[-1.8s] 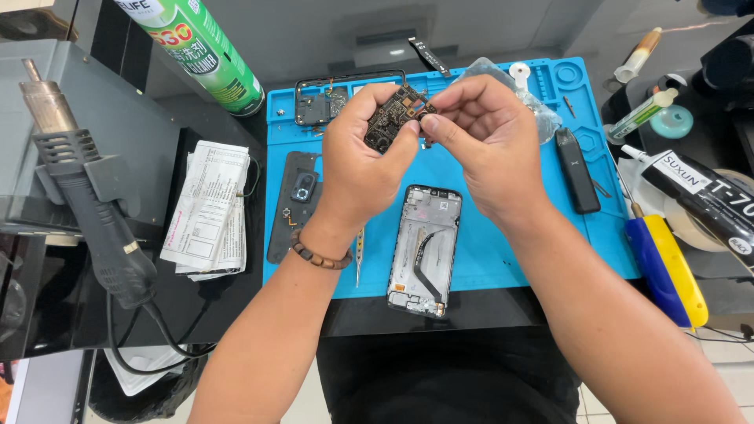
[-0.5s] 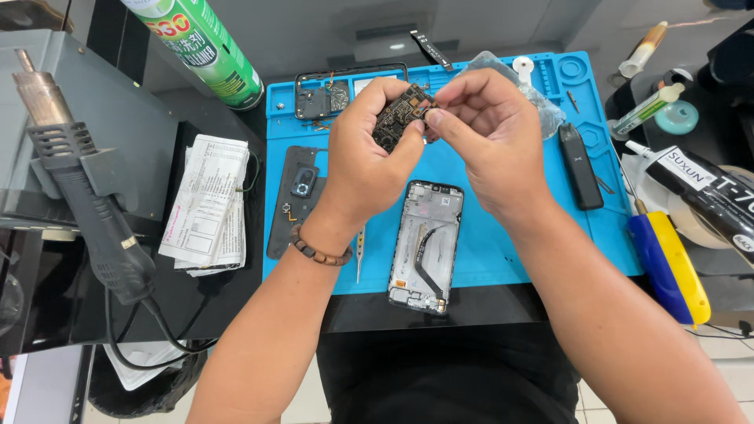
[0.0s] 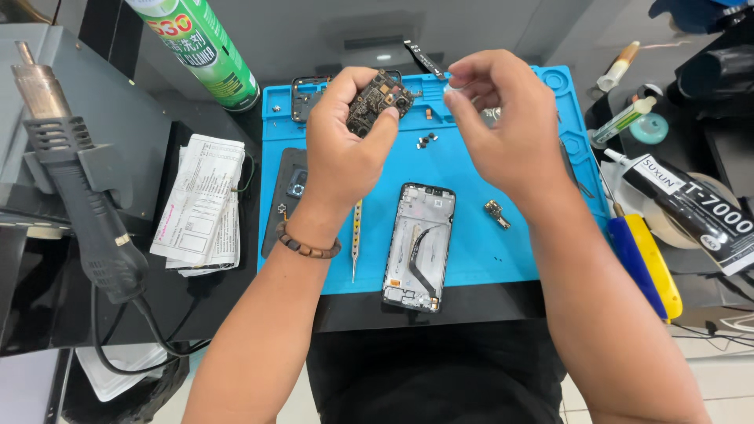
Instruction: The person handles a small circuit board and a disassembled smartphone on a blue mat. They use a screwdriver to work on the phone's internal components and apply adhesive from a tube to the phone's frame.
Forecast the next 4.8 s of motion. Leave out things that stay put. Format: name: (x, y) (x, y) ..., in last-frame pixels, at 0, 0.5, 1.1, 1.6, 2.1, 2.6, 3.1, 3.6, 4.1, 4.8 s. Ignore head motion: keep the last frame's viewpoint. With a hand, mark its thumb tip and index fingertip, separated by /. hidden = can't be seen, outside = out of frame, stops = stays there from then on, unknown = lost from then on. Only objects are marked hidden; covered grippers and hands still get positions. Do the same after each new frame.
tiny black camera module: (424, 139) (422, 138) (429, 112) (430, 97) (424, 100) (439, 93) (417, 135) stops
left hand: (390, 105)/(395, 100) (385, 103)/(384, 79) (388, 103)/(392, 77) (393, 107)/(387, 84) (396, 107)/(400, 83) (385, 103)/(386, 72) (387, 107)/(388, 87) (389, 107)/(391, 90) stops
right hand: (453, 93)/(455, 75) (429, 140)/(423, 137) (436, 114)/(432, 107) (436, 102)/(432, 95) (432, 104)/(429, 99) (445, 94)/(442, 91) (423, 138)/(420, 134) (437, 126)/(431, 118) (422, 138)/(420, 133) (427, 131)/(423, 130)

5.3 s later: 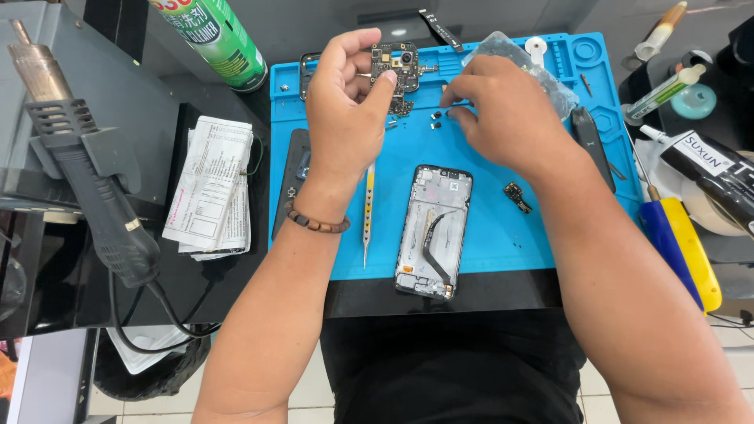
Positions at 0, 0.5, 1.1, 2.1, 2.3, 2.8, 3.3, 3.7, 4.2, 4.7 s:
black phone motherboard: (395, 74) (399, 77) (404, 79) (421, 68) (427, 66) (433, 64) (431, 65) (425, 67) (409, 59) (409, 93)
tiny black camera module: (449, 113) (449, 113) (453, 115) (430, 81) (429, 80) (426, 78) (426, 79) hidden hidden hidden
left hand: (390, 73)/(378, 35) (391, 72)/(383, 54) (394, 77)/(383, 42) (408, 91)/(409, 40) (411, 92)/(418, 36) (420, 90)/(427, 39) (420, 86)/(425, 45) (402, 79)/(408, 39) (378, 69)/(378, 32) (391, 67)/(393, 47)
right hand: (453, 110)/(445, 103) (461, 101)/(452, 92) (460, 112)/(454, 110) (435, 81)/(444, 77) (430, 80)/(441, 75) (433, 72)/(440, 73) (431, 77)/(437, 77) (444, 73)/(448, 63) (456, 108)/(447, 98) (442, 112)/(438, 108)

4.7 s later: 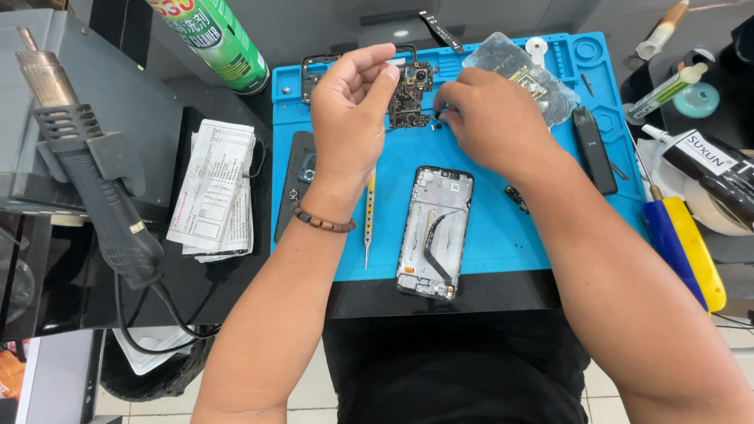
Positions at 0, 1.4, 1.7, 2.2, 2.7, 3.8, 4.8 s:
black phone motherboard: (410, 94) (443, 89) (444, 86) (440, 87) (438, 93) (410, 71) (420, 103)
tiny black camera module: (438, 114) (430, 81) (430, 78) (431, 78) hidden hidden hidden
tiny black camera module: (436, 127) (436, 127) (436, 127) (436, 127) (436, 127) (437, 123) (427, 91)
left hand: (392, 69)/(393, 49) (422, 89)/(428, 67) (423, 87)/(426, 73) (422, 85)/(424, 78) (411, 83)/(413, 84) (384, 66)/(385, 44) (416, 87)/(401, 51)
right hand: (444, 113)/(440, 109) (440, 81)/(444, 77) (441, 80)/(444, 78) (434, 82)/(442, 78) (439, 75)/(447, 55) (440, 129)/(440, 117) (435, 89)/(440, 83)

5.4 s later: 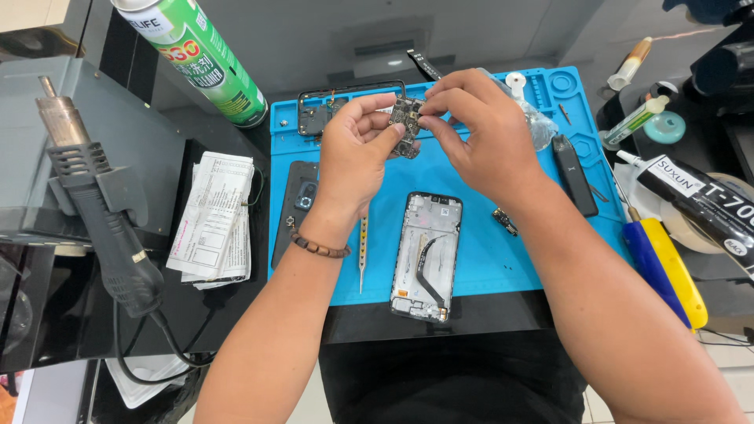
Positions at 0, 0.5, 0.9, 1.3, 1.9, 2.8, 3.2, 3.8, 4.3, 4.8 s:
left hand: (403, 124)/(398, 98) (396, 123)/(406, 91) (395, 119)/(408, 89) (402, 121)/(410, 87) (401, 123)/(414, 90) (400, 121)/(411, 88) (395, 122)/(408, 91) (406, 119)/(413, 88) (404, 117)/(405, 89) (409, 118)/(406, 100)
right hand: (425, 116)/(428, 111) (425, 117)/(420, 117) (424, 119)/(419, 118) (425, 115)/(420, 118) (425, 118)/(422, 118) (426, 119)/(420, 119) (422, 121)/(417, 120) (431, 116)/(431, 93) (436, 116)/(431, 83) (430, 115)/(429, 90)

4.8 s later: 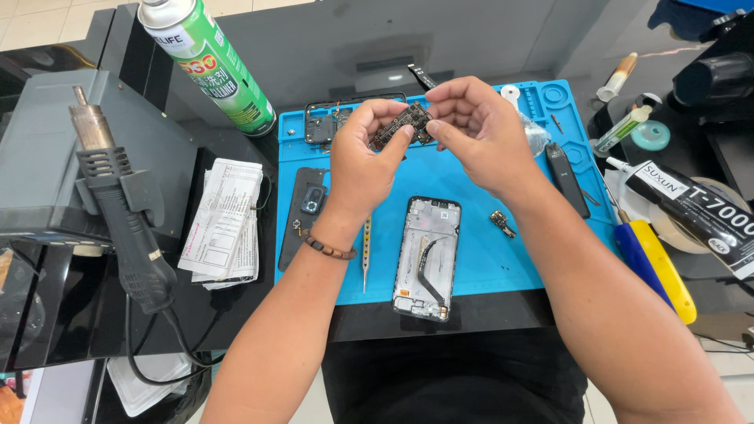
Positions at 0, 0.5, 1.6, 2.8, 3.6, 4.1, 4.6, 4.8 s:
black phone motherboard: (401, 126) (403, 128) (470, 165) (482, 180) stops
phone screen assembly with flex cable: (426, 259) (426, 259) (426, 259) (449, 284) (464, 401) (468, 405) (476, 404) (479, 409)
left hand: (409, 126)/(406, 110) (410, 128)/(409, 110) (469, 279)/(418, 211) (497, 347)/(405, 256) (477, 406)/(469, 366) (479, 405)/(470, 357) (480, 403)/(469, 351) (484, 408)/(473, 355)
right hand: (429, 124)/(427, 100) (430, 129)/(428, 94) (496, 166)/(488, 166) (486, 294)/(471, 262) (510, 401)/(501, 406) (513, 399)/(508, 359) (523, 405)/(524, 364) (528, 410)/(520, 387)

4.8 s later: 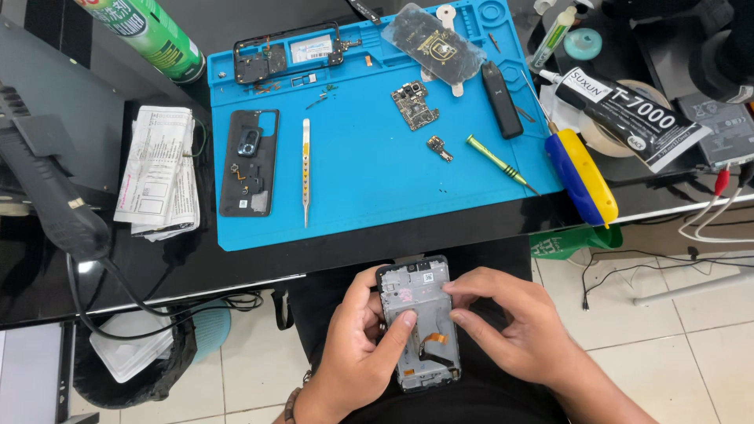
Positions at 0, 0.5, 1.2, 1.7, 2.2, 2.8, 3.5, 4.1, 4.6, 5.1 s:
black phone motherboard: (415, 105) (415, 105) (415, 105) (415, 105) (415, 105) (415, 105) (415, 105) (410, 102) (397, 147) (435, 282)
phone screen assembly with flex cable: (419, 323) (417, 329) (415, 322) (415, 325) (406, 318) (399, 319) (406, 321) (399, 325) (398, 324) (415, 331)
left hand: (412, 313)/(405, 270) (410, 322)/(405, 277) (409, 317)/(402, 272) (412, 320)/(402, 272) (401, 310)/(393, 266) (394, 310)/(389, 265) (400, 311)/(388, 263) (391, 316)/(384, 270) (391, 317)/(388, 274) (405, 324)/(405, 278)
right hand: (454, 311)/(446, 292) (451, 316)/(449, 304) (456, 315)/(456, 302) (455, 316)/(460, 279) (468, 274)/(458, 240) (435, 300)/(435, 295) (452, 269)/(447, 254) (408, 126)/(443, 105) (426, 160)/(433, 141) (471, 285)/(458, 259)

